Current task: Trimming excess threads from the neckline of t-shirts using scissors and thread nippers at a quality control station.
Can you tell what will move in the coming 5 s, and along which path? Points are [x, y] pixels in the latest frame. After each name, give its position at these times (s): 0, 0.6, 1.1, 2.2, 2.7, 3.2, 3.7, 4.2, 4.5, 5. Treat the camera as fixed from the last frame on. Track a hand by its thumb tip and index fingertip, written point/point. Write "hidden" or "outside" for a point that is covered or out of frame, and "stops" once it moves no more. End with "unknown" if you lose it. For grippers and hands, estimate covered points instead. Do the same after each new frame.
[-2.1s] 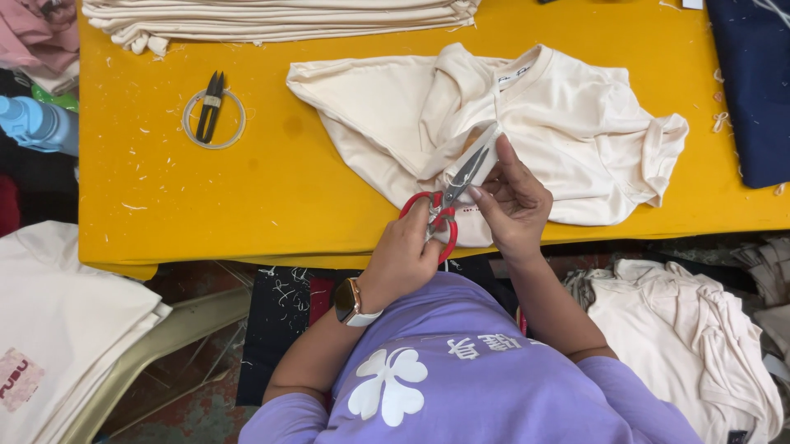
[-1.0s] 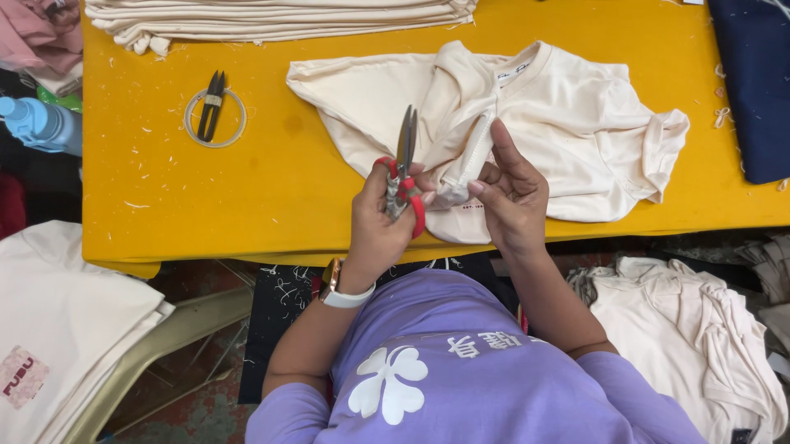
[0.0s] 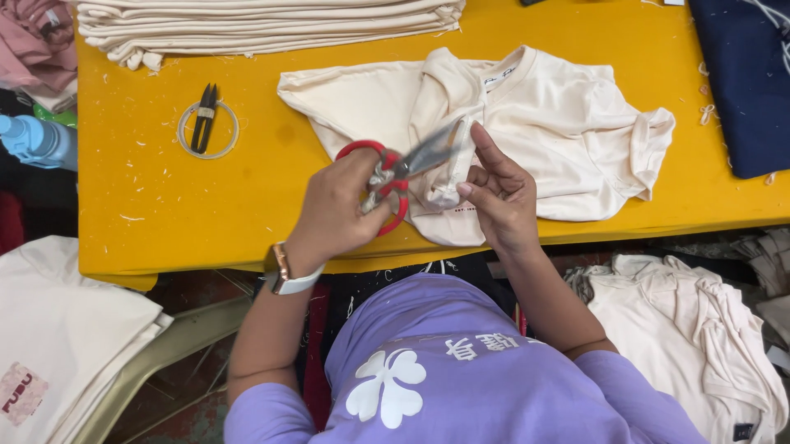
red-handled scissors: [397, 170] [381, 192] [421, 200] [161, 201] stops
black thread nippers: [205, 118] [205, 118] [205, 118] [205, 118] [205, 118] [205, 118] [205, 118] [205, 118] [205, 118] [206, 99]
cream FUBU t-shirt: [500, 136] [497, 138] [496, 139] [454, 149] [430, 156] [459, 131] [456, 113] [451, 112] [456, 109] [458, 107]
left hand: [389, 199]/[386, 170] [363, 214]/[364, 199] [426, 221]/[419, 202] [251, 196]/[239, 209] [39, 147]/outside [172, 26]/outside [400, 229]/[403, 213] [365, 226]/[386, 206] [380, 205]/[390, 177] [224, 103]/[191, 100]
right hand: [457, 190]/[476, 131] [455, 192]/[473, 133] [483, 185]/[499, 113] [596, 183]/[616, 192] unknown

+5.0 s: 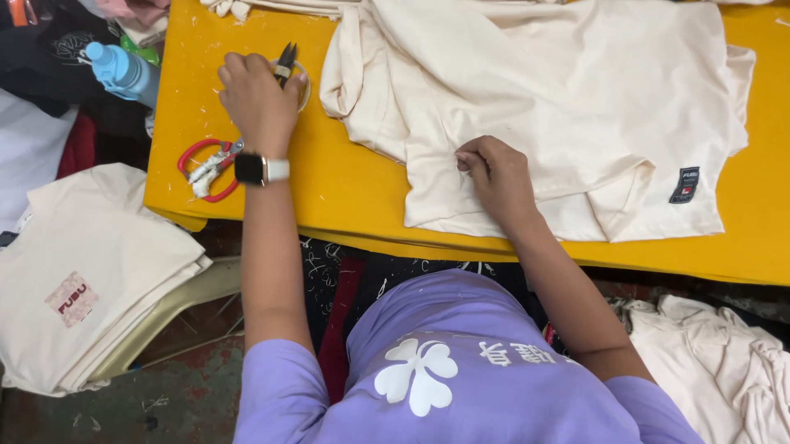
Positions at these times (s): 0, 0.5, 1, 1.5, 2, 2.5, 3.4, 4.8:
black thread nippers: [284, 67] [440, 153] [447, 143] [448, 139] [425, 141] [446, 155] [298, 172] [298, 172]
cream FUBU t-shirt: [537, 117] [533, 112] [532, 113] [533, 116] [534, 119] [530, 120] [534, 132] [558, 120]
left hand: [299, 73]/[268, 65] [440, 167]/[430, 147] [447, 153]/[442, 140] [449, 148]/[444, 139] [427, 145]/[423, 144] [442, 162]/[438, 154] [357, 165]/[345, 162] [287, 117]/[303, 83]
right hand: [468, 155]/[460, 158] [469, 144]/[468, 151] [478, 138]/[468, 145] [494, 138]/[479, 149] [449, 148]/[453, 152] [461, 136]/[463, 143] [568, 207]/[600, 179] outside

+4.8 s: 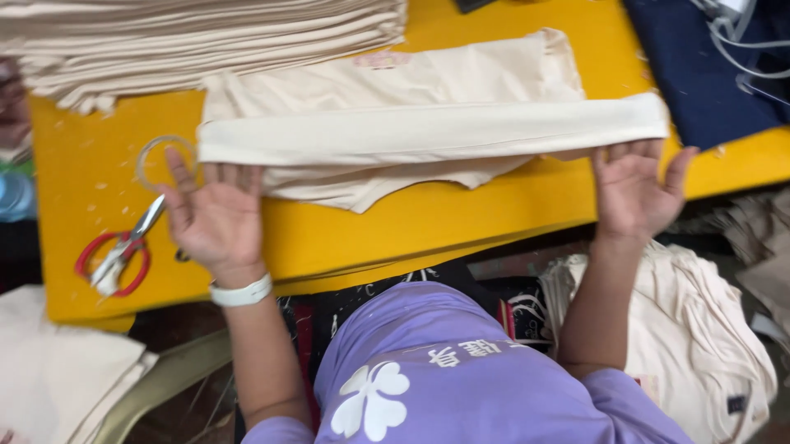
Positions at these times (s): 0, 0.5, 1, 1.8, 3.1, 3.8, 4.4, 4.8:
red-handled scissors: [125, 249] [125, 249] [125, 249] [125, 249] [304, 230] [371, 197] [378, 221] [396, 230]
cream FUBU t-shirt: [413, 123] [416, 120] [418, 135] [411, 132] [385, 127] stops
left hand: [164, 190]/[170, 155] [191, 203]/[192, 156] [280, 233]/[243, 196] [229, 192]/[202, 167] [321, 248]/[304, 211] [409, 204]/[387, 194] [386, 246]/[374, 216] [388, 250]/[386, 227]
right hand: [692, 152]/[660, 119] [666, 122]/[653, 96] [675, 132]/[667, 142] [718, 157]/[664, 188] [448, 202]/[471, 153] [436, 211]/[461, 168] stops

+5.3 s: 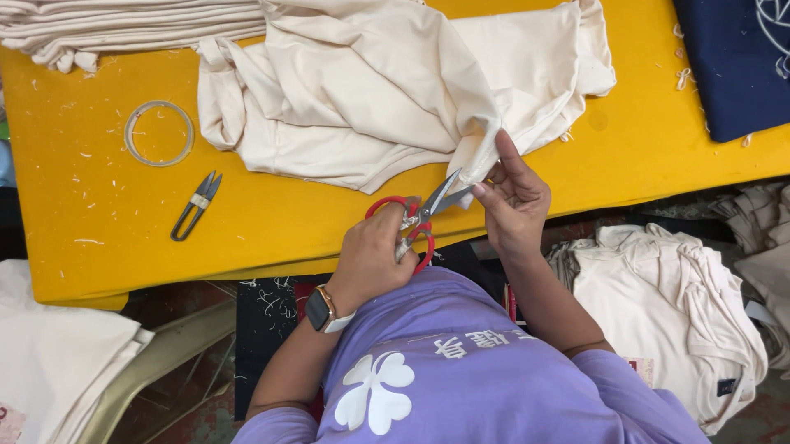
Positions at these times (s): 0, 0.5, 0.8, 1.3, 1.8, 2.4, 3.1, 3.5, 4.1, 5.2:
red-handled scissors: [417, 220] [424, 215] [424, 213] [424, 212] [426, 210] [427, 212] [430, 215] [426, 217] [426, 211] [363, 215]
left hand: [408, 249]/[406, 224] [411, 246]/[418, 212] [411, 243]/[419, 207] [413, 244]/[418, 206] [417, 246]/[420, 209] [414, 247]/[421, 215] [417, 253]/[423, 224] [417, 252]/[420, 222] [418, 247]/[421, 222] [378, 237]/[368, 215]
right hand: [471, 188]/[504, 138] [468, 190]/[501, 141] [468, 187]/[499, 140] [459, 193]/[489, 144] [459, 190]/[485, 145] [462, 189]/[486, 146] [460, 188]/[478, 147] [460, 187]/[479, 146] [456, 188]/[479, 143] [401, 179]/[409, 130]

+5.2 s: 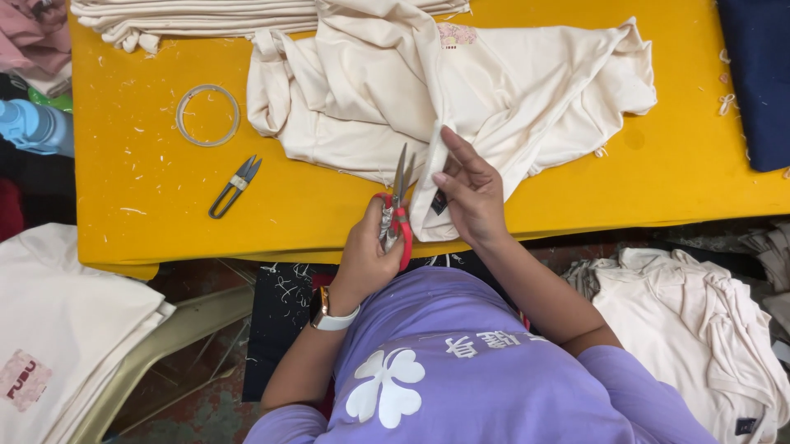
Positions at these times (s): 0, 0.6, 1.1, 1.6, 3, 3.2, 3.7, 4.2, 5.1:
red-handled scissors: [396, 210] [425, 213] [433, 211] [434, 211] [440, 209] [437, 214] [435, 208] [437, 212] [430, 216]
left hand: [407, 232]/[400, 211] [413, 244]/[418, 213] [424, 246]/[425, 219] [426, 246]/[426, 210] [430, 244]/[431, 210] [425, 248]/[429, 216] [426, 244]/[428, 207] [426, 246]/[431, 216] [419, 250]/[424, 222]
right hand: [435, 178]/[448, 131] [460, 188]/[484, 143] [462, 191]/[487, 147] [465, 189]/[488, 145] [464, 190]/[490, 141] [473, 180]/[492, 146] [466, 181]/[489, 133] [473, 176]/[495, 138] [462, 186]/[481, 131]

